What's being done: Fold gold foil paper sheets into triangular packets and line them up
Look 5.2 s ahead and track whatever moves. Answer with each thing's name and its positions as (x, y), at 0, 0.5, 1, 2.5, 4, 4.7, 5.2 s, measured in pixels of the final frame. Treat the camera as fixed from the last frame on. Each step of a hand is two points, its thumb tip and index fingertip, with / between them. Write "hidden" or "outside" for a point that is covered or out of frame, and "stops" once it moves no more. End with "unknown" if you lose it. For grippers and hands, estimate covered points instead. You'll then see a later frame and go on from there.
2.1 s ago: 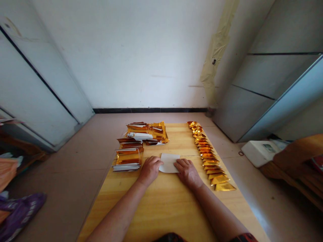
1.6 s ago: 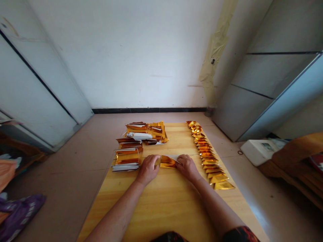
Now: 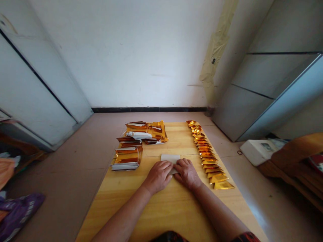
left hand: (170, 175)/(175, 167) (168, 179)/(172, 167) (168, 180)/(172, 166) (166, 181)/(169, 168) stops
right hand: (175, 172)/(174, 169) (178, 174)/(176, 169) (176, 163)/(172, 162) (172, 160)/(169, 155) (168, 164)/(165, 162) (166, 167)/(166, 165) (180, 176)/(175, 172)

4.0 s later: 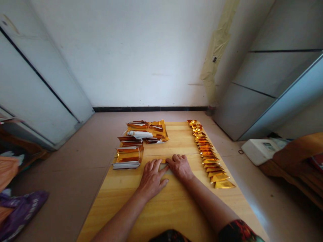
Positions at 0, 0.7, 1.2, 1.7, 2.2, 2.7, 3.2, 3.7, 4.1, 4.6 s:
right hand: (169, 164)/(167, 161) (167, 166)/(167, 165) (181, 175)/(176, 171) (195, 161)/(190, 159) (170, 166)/(164, 165) (167, 168)/(164, 165) (167, 167)/(164, 165) (169, 164)/(168, 165) stops

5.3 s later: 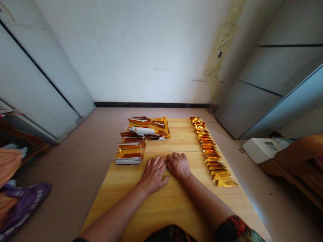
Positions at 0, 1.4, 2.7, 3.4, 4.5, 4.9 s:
gold foil paper sheet with white backing: (167, 161) (172, 162) (175, 164) (175, 163) stops
left hand: (168, 177)/(168, 162) (168, 173)/(172, 161) (171, 171)/(175, 161) (169, 167)/(174, 161) (173, 166)/(174, 166) (174, 168)/(174, 167)
right hand: (168, 160)/(169, 160) (177, 165)/(175, 163) (184, 165)/(182, 164) (179, 169)/(177, 166) (179, 168)/(178, 165) (179, 167)/(178, 168)

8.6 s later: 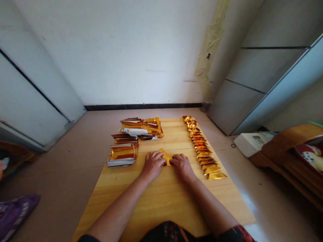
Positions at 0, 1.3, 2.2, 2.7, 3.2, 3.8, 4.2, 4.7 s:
left hand: (161, 163)/(166, 164) (160, 171)/(161, 169) (160, 169)/(162, 169) (161, 171)/(162, 168) (157, 171)/(162, 170) (156, 173)/(162, 170) (156, 172)/(161, 171) (155, 175)/(162, 167)
right hand: (172, 164)/(169, 165) (166, 170)/(166, 171) (165, 168)/(165, 170) (165, 169)/(165, 171) (165, 167)/(165, 168) (164, 164)/(164, 166) stops

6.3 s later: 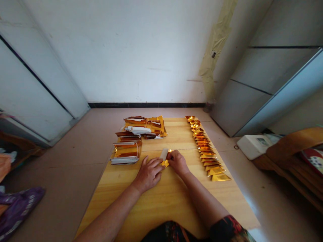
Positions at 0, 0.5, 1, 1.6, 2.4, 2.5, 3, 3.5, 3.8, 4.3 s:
left hand: (159, 172)/(166, 168) (159, 173)/(165, 169) (159, 173)/(165, 169) (163, 164)/(165, 165) (159, 164)/(162, 162) (161, 164)/(162, 162) (162, 165)/(164, 164) (160, 169)/(167, 164) stops
right hand: (171, 160)/(169, 161) (174, 162)/(170, 161) (170, 164)/(168, 161) (171, 159)/(168, 159) (170, 166)/(171, 168) (170, 165)/(171, 168) (172, 162)/(171, 164) (173, 161)/(171, 161) stops

